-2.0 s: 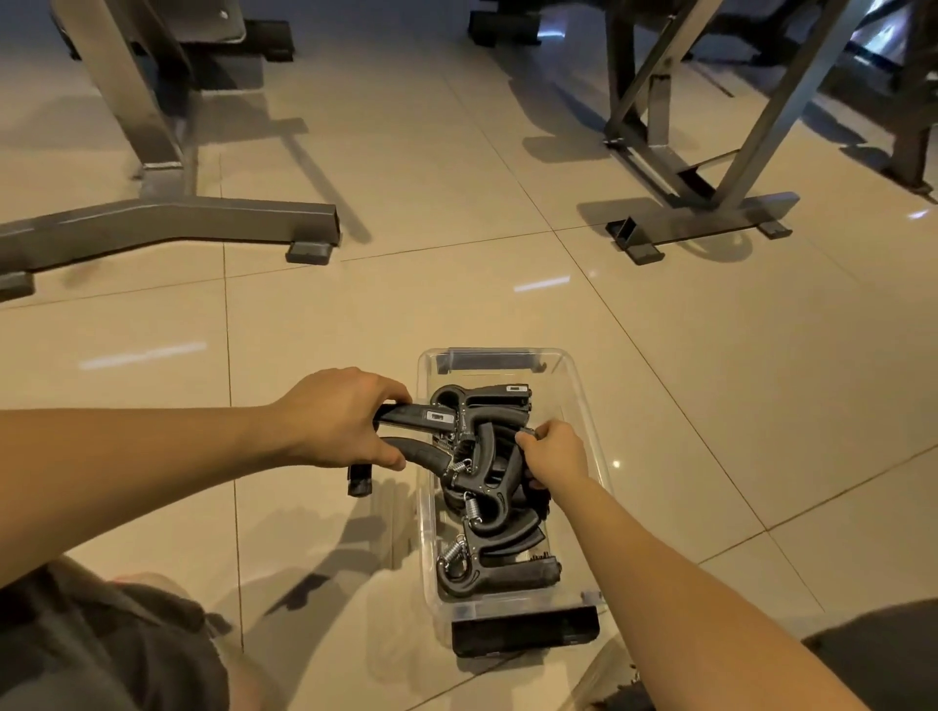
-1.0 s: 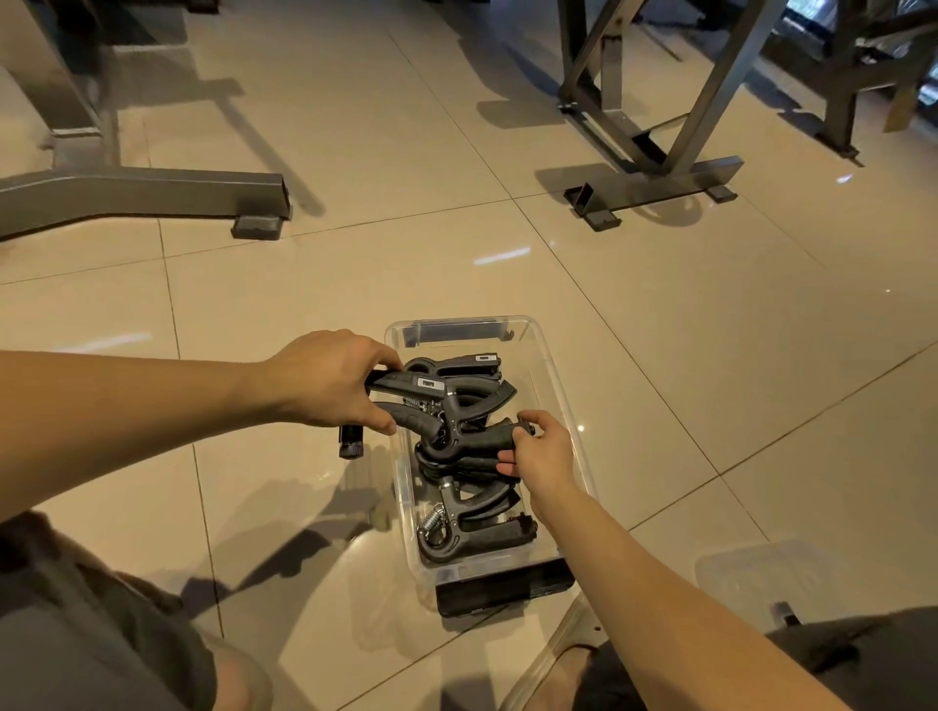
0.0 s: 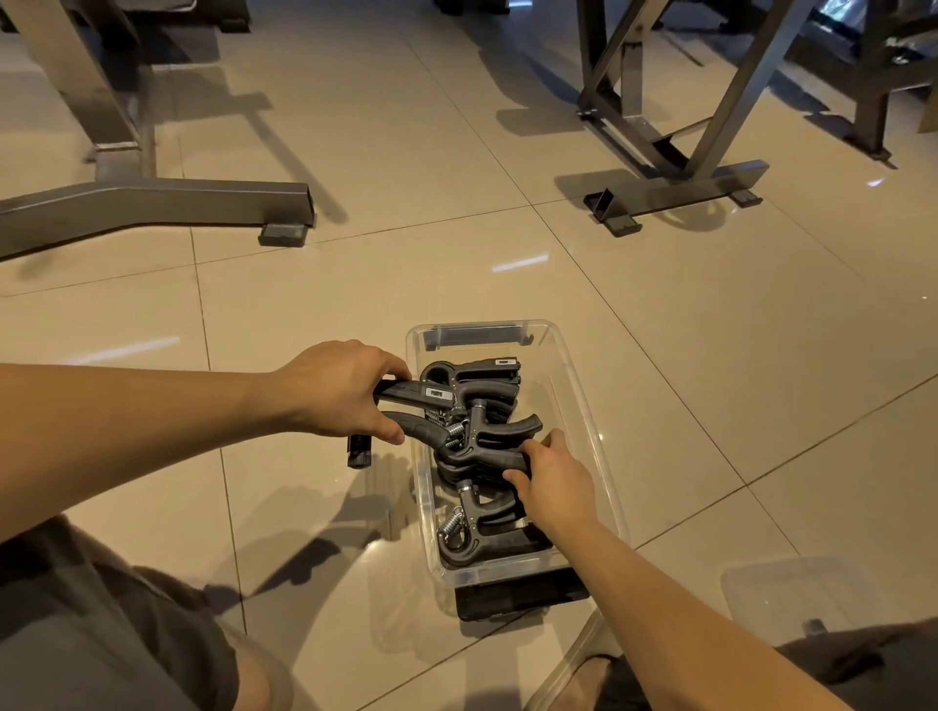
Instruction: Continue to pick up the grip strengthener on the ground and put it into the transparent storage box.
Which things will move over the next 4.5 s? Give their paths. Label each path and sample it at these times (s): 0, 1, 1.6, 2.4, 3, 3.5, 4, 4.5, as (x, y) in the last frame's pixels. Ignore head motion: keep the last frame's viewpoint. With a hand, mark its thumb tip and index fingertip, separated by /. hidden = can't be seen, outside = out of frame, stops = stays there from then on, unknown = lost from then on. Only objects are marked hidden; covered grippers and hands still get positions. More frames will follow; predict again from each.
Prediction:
black grip strengthener: (406, 412) (452, 388) (484, 357) (480, 375) (479, 504) (480, 524) stops
left hand: (409, 431)/(409, 388) (466, 410)/(464, 359) (459, 348)/(459, 339) (460, 361)/(454, 339) (427, 506)/(429, 403) (430, 503)/(429, 403) (430, 504)/(425, 405) (394, 508)/(398, 414)
right hand: (508, 464)/(522, 449) (484, 363)/(483, 359) (542, 317)/(517, 347) (499, 397)/(508, 340) (504, 512)/(495, 463) (498, 537)/(494, 484) (508, 481)/(494, 443) (454, 450)/(460, 417)

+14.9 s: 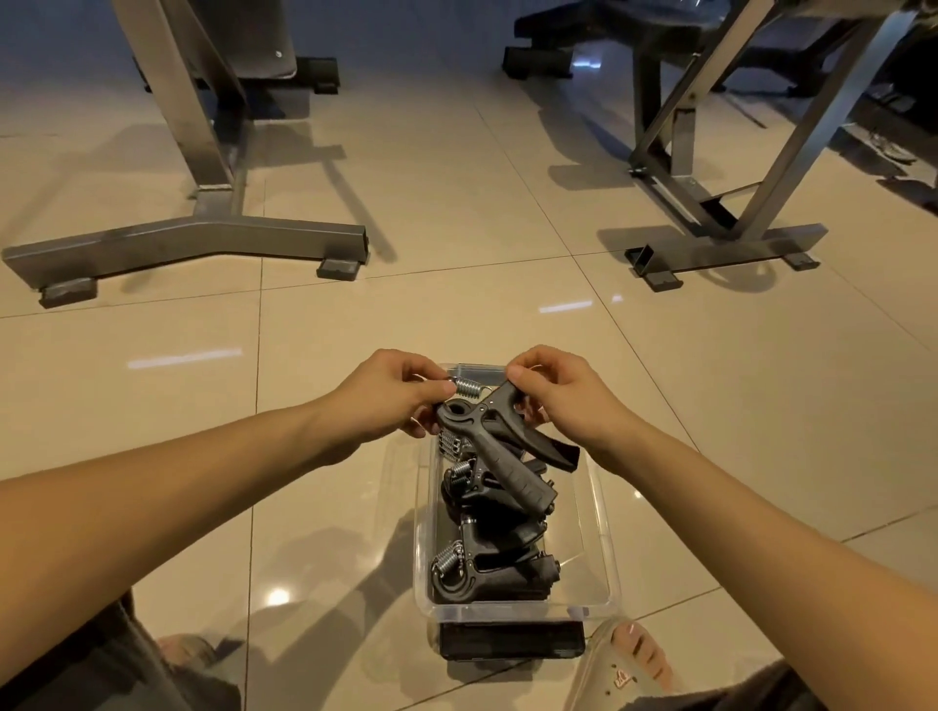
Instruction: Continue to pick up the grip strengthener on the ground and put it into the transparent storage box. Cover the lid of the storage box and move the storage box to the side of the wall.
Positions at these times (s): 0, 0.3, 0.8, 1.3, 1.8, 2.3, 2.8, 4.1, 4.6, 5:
black grip strengthener: (498, 431) (486, 415) (488, 470) (481, 471) hidden hidden hidden hidden hidden hidden
transparent box lid with black handle: hidden hidden hidden hidden hidden outside outside (537, 480) (515, 483) (515, 482)
left hand: (450, 387)/(451, 396) (436, 407)/(437, 411) (434, 530)/(437, 424) (436, 530)/(434, 427) (582, 519)/(567, 465) (831, 673)/(795, 607) (777, 706)/(750, 680) (462, 437)/(438, 397) (436, 457)/(428, 416) (431, 473)/(419, 414)
right hand: (510, 370)/(506, 377) (487, 448)/(502, 404) (500, 500)/(512, 459) (493, 496)/(501, 445) (716, 450)/(737, 421) outside outside (527, 437)/(535, 425) (512, 437)/(523, 442) (524, 358)/(522, 350)

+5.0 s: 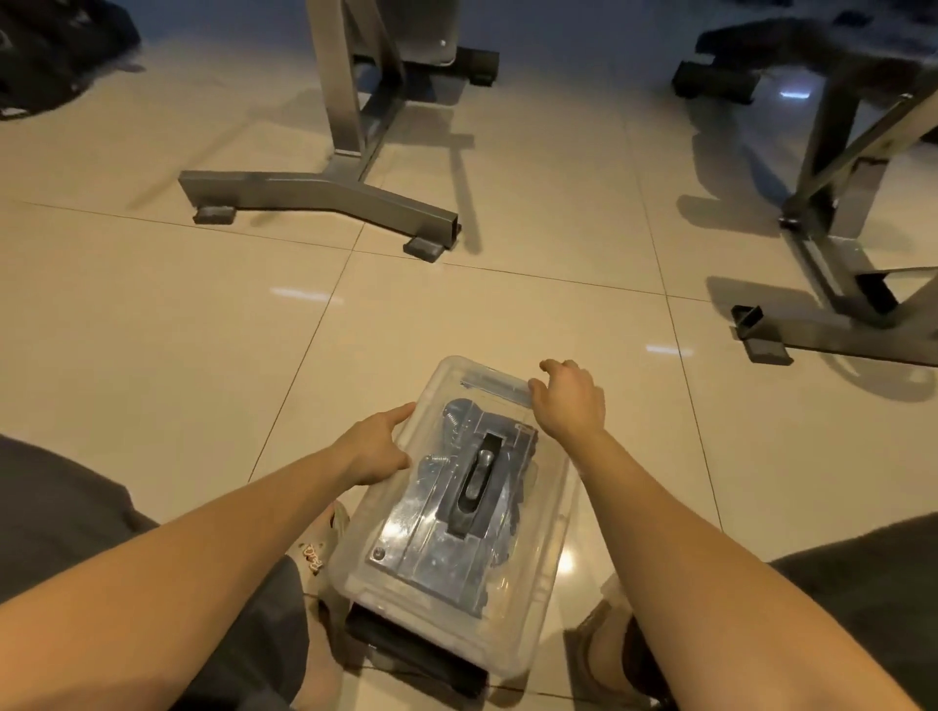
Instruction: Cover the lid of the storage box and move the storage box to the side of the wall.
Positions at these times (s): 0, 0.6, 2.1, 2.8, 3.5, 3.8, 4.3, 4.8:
transparent storage box: (462, 520) (466, 491) (475, 491) outside outside outside outside outside
transparent box lid with black handle: (469, 495) (475, 467) (483, 475) outside outside outside outside hidden
left hand: (403, 457)/(417, 399) (425, 391)/(411, 351) (379, 544)/(354, 517) outside unknown
right hand: (536, 379)/(542, 371) (551, 401)/(570, 400) (564, 422)/(555, 414) outside outside outside outside unknown

